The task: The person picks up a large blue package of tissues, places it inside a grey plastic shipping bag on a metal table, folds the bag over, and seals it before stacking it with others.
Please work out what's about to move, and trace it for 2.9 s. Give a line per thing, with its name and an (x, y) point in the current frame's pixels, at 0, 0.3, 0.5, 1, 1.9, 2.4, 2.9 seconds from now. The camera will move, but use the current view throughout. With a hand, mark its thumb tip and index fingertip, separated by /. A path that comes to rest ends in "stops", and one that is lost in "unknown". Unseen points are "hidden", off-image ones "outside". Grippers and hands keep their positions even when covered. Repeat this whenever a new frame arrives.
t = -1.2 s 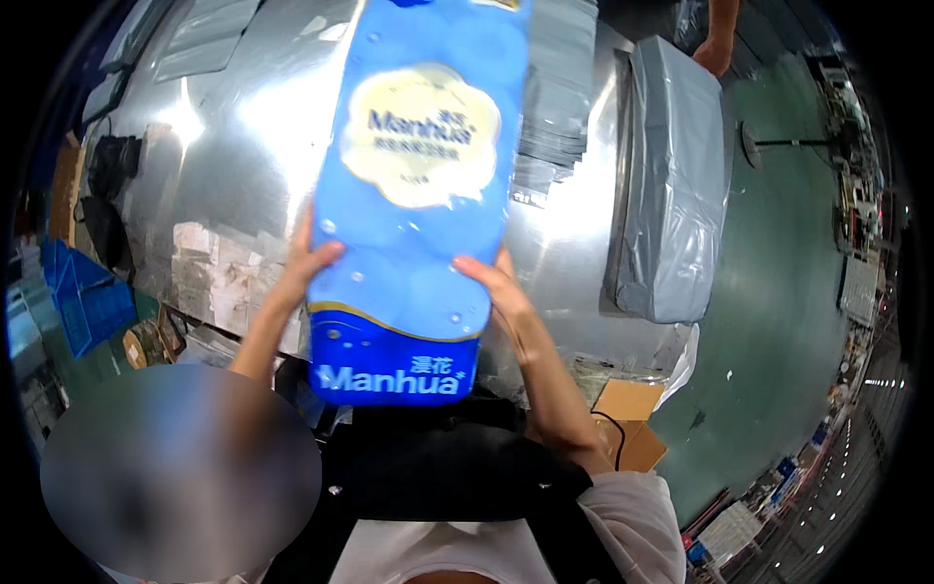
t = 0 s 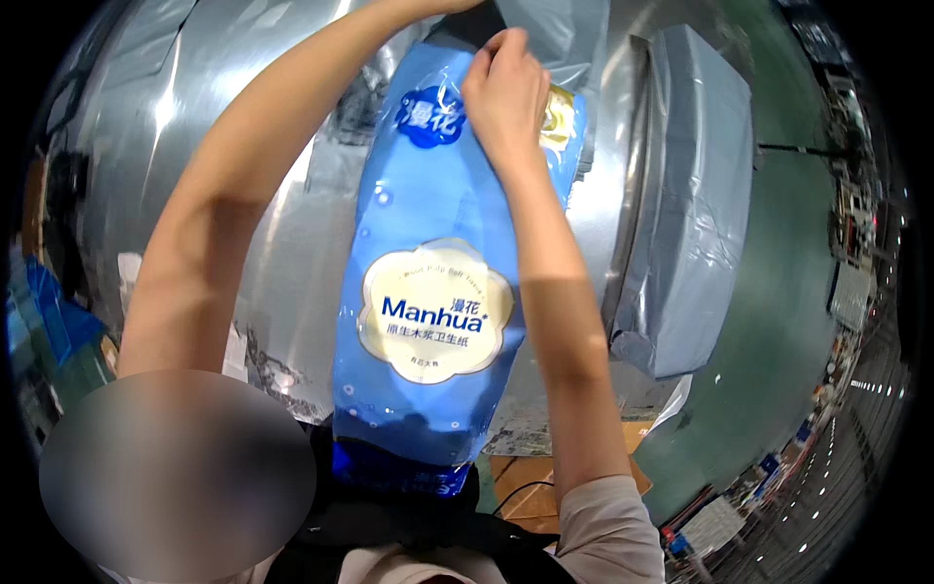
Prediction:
grey plastic shipping bag: (552, 32) (486, 5) (490, 37) (439, 292) (426, 374) stops
left hand: outside (383, 55)/(381, 49) (395, 101)/(385, 98) (341, 367)/(340, 354) (342, 365)/(339, 371) (354, 345)/(343, 341) (339, 348)/(330, 342)
right hand: (485, 51)/(500, 47) (583, 77)/(611, 58) (572, 134)/(570, 126) (499, 383)/(500, 368) (442, 391)/(455, 388) (407, 377)/(410, 372) (402, 371)/(406, 361)

